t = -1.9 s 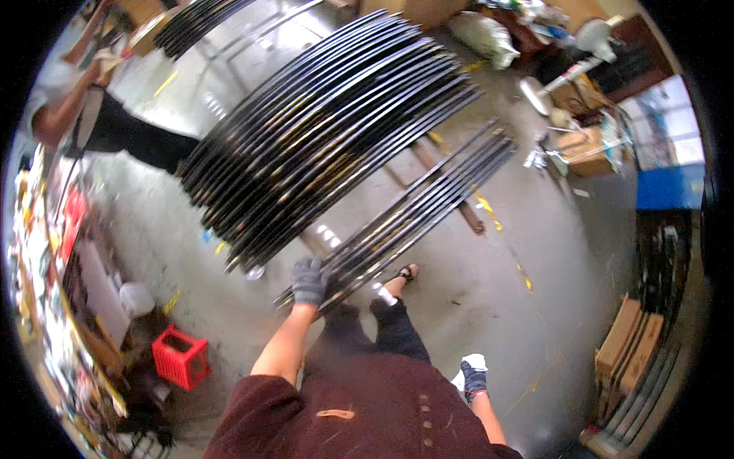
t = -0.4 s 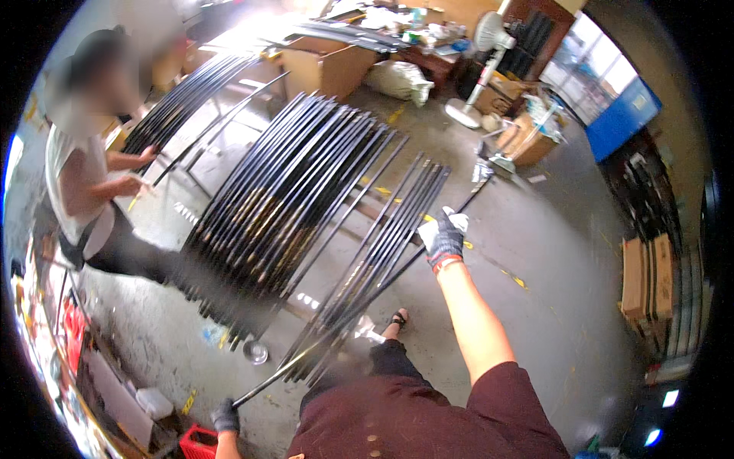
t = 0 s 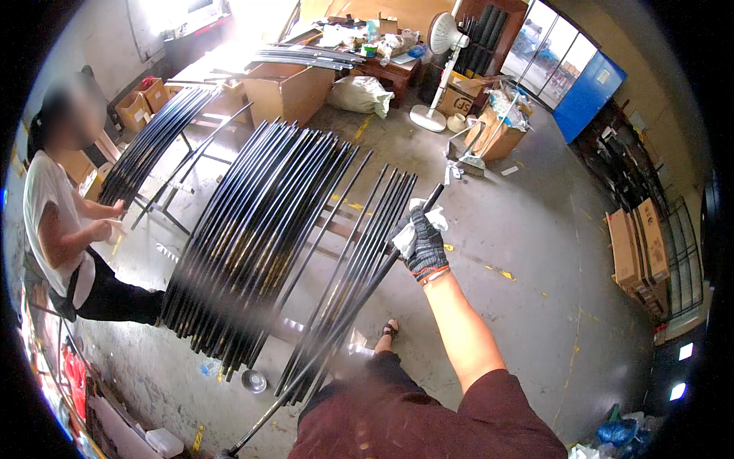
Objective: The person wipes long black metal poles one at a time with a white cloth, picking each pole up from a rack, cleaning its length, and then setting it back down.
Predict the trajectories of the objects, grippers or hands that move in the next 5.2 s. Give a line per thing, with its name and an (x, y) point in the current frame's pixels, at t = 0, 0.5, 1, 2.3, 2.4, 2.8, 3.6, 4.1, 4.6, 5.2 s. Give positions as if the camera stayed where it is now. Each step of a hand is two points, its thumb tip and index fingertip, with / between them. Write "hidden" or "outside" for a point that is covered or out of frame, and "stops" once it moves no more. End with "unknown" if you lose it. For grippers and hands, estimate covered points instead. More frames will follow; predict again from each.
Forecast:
white cloth: (417, 227) (436, 209) (450, 223) (375, 295) (385, 301) (384, 325) (478, 389) (477, 381) (473, 386) (440, 346)
long black metal pole: (342, 325) (336, 333) (339, 352) (404, 196) (402, 183) (358, 170) (342, 259) (337, 264) stops
left hand: (230, 448)/(229, 450) (224, 449)/(223, 452) (232, 454)/(229, 455) (366, 341)/(361, 311) (360, 348)/(359, 314) (380, 299)/(382, 281) (313, 329)/(310, 318) (315, 336)/(309, 323) (271, 333)/(264, 326) (289, 339)/(285, 327)
right hand: (415, 207)/(416, 210) (436, 194)/(426, 190) (454, 190)/(442, 204) (356, 302)/(364, 292) (366, 305)/(370, 299) (354, 329)/(350, 323) (469, 384)/(474, 382) (465, 380)/(470, 377) (459, 389)/(463, 386) (433, 341)/(432, 337)

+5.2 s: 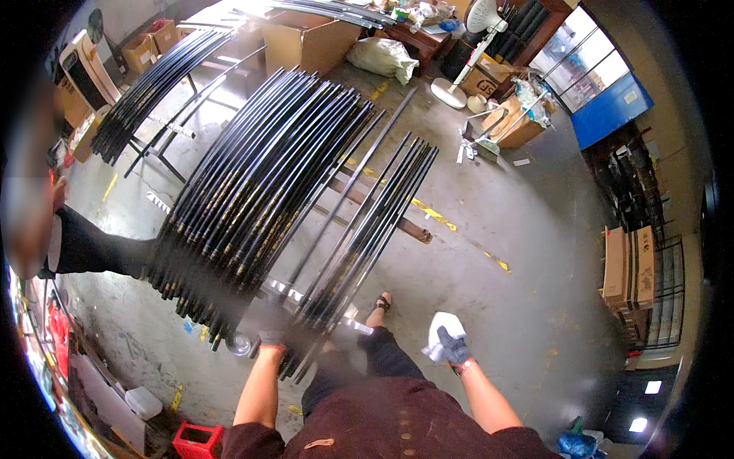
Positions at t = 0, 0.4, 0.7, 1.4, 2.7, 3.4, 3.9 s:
white cloth: (443, 333) (403, 264) (448, 227) (484, 201) (377, 327) (463, 365) (476, 383)
long black metal pole: (335, 209) (387, 281) (374, 293) (356, 324) (341, 119) (322, 190) (345, 232)
left hand: (285, 310)/(281, 297) (301, 368)/(296, 359) (242, 399)/(239, 400) (226, 423)/(224, 423) (387, 280)/(390, 259) (283, 297)/(279, 276) (304, 300)/(308, 285)
right hand: (437, 328)/(435, 323) (406, 247)/(403, 250) (458, 206)/(453, 212) (497, 181)/(481, 187) (356, 346)/(352, 333) (451, 368)/(456, 367) (465, 383)/(466, 383)

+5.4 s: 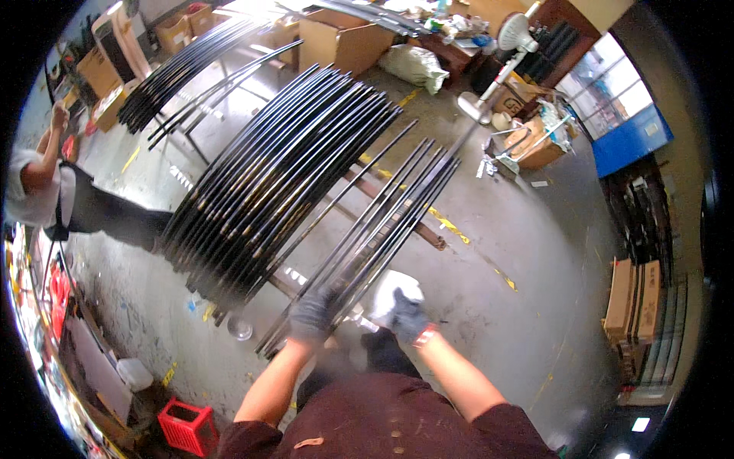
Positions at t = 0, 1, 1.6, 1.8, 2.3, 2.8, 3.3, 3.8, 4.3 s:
white cloth: (393, 294) (561, 200) (562, 214) (479, 209) (386, 305) (399, 333) (478, 398) (488, 391) (442, 328)
long black metal pole: (392, 218) (398, 314) (409, 312) (433, 248) (419, 176) (384, 103) (353, 240) (339, 253) hidden
long black metal pole: (329, 208) (329, 208) (329, 208) (329, 208) (329, 208) (329, 208) (329, 208) (268, 230) (269, 228)
left hand: (331, 305)/(329, 295) (204, 392)/(197, 390) (220, 377)/(219, 381) (299, 344)/(304, 334) (354, 308)/(355, 298) (370, 198)/(364, 171) (300, 305)/(301, 290) (258, 296)/(255, 288) (274, 309)/(266, 304)
right hand: (395, 291)/(387, 296) (572, 184)/(560, 187) (577, 196)/(565, 203) (495, 191)/(482, 201) (368, 298)/(377, 290) (396, 336)/(401, 324) (469, 392)/(475, 389) (475, 389)/(482, 384) (444, 323)/(439, 323)

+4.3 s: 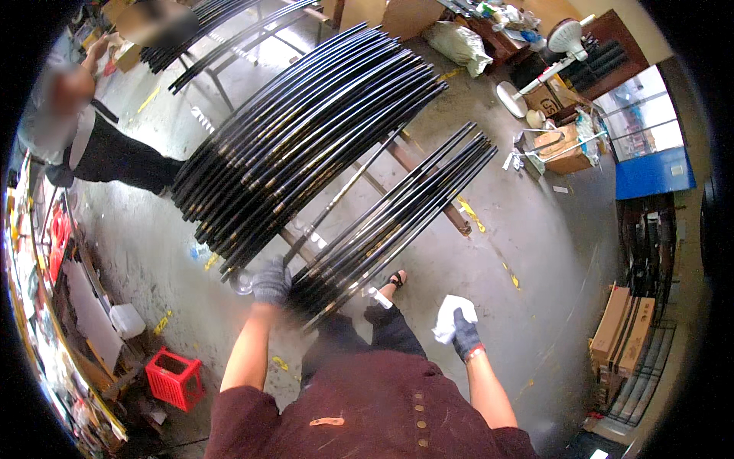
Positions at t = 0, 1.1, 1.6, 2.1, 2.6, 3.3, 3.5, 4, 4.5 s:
white cloth: (453, 316) (604, 265) (444, 267) (410, 301) (474, 361) (471, 369) (469, 365) (456, 340) (405, 255)
long black metal pole: (341, 195) (495, 353) (560, 233) (496, 170) (423, 181) hidden hidden hidden hidden
long black metal pole: hidden hidden hidden hidden hidden hidden (326, 180) (324, 191) (453, 222)
left hand: (287, 269)/(279, 263) (209, 322)/(207, 319) (410, 301)/(413, 283) (436, 273)/(438, 263) (322, 238)/(323, 224) (283, 260)/(277, 248) (237, 268)/(213, 256) (244, 287)/(239, 281) (331, 303)/(330, 294)
right hand: (456, 311)/(450, 310) (617, 252)/(606, 261) (449, 255)/(444, 252) (404, 294)/(383, 282) (473, 350)/(475, 348) (464, 363)/(470, 358) (460, 358)/(466, 353) (456, 328)/(456, 324) (419, 232)/(408, 239)

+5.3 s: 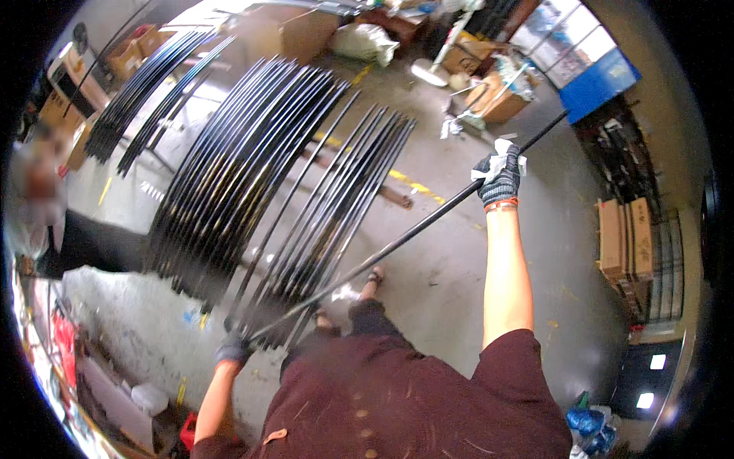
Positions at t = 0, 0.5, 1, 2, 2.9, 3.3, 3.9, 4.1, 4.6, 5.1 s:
white cloth: (498, 163) (360, 241) (356, 278) (438, 325) (451, 323) (415, 293) (367, 229) (440, 178) (528, 167) (375, 237)
long black metal pole: (404, 239) (453, 164) (369, 144) (311, 195) hidden hidden hidden hidden hidden hidden
long black metal pole: (287, 199) (287, 199) (287, 199) (287, 199) (266, 226) (258, 225) (361, 233) (368, 235) (383, 271) (447, 160)
left hand: (254, 349)/(240, 333) (362, 284)/(345, 247) (362, 232)/(366, 226) (283, 273)/(275, 263) (242, 308)/(230, 303) (241, 316)/(234, 313) (302, 323)/(292, 307) (216, 350)/(214, 342) (199, 372)/(197, 372) (372, 277)/(363, 260)
right hand: (513, 142)/(500, 151) (354, 232)/(351, 234) (344, 277)/(338, 264) (422, 322)/(426, 324) (441, 318)/(442, 321) (413, 283)/(408, 283) (374, 204)/(368, 211) (446, 164)/(434, 170) (537, 145)/(537, 171) (374, 223)/(379, 223)

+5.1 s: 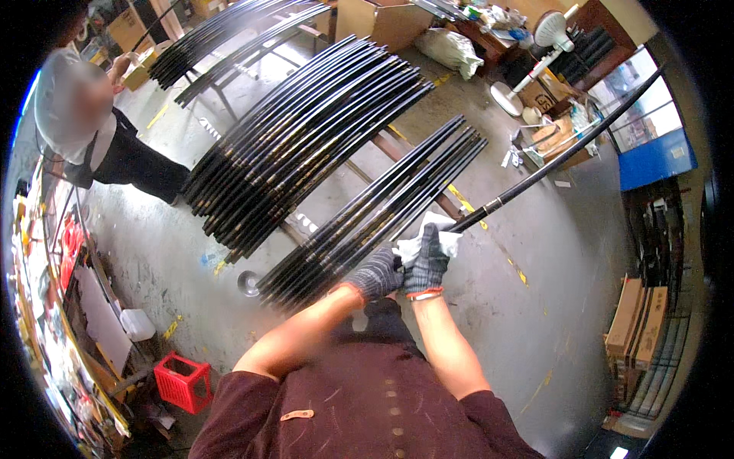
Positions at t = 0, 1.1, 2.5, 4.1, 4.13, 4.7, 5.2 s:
white cloth: (429, 239) (475, 357) (461, 346) (591, 215) (592, 216) (424, 233) (411, 277)
long black metal pole: (522, 186) (368, 190) hidden hidden hidden hidden hidden
long black metal pole: hidden hidden (318, 172) (422, 287) (422, 288) (521, 137) (441, 117)
left hand: (413, 277)/(408, 258) (294, 261)/(291, 251) (240, 239)/(238, 233) (212, 329)/(209, 327) (214, 331)/(211, 329) (408, 276)/(405, 266) (428, 245)/(431, 227)
right hand: (433, 225)/(436, 227) (473, 345)/(477, 346) (459, 335)/(456, 337) (603, 197)/(597, 208) (603, 198)/(596, 209) (418, 222)/(423, 218) (384, 275)/(385, 270)

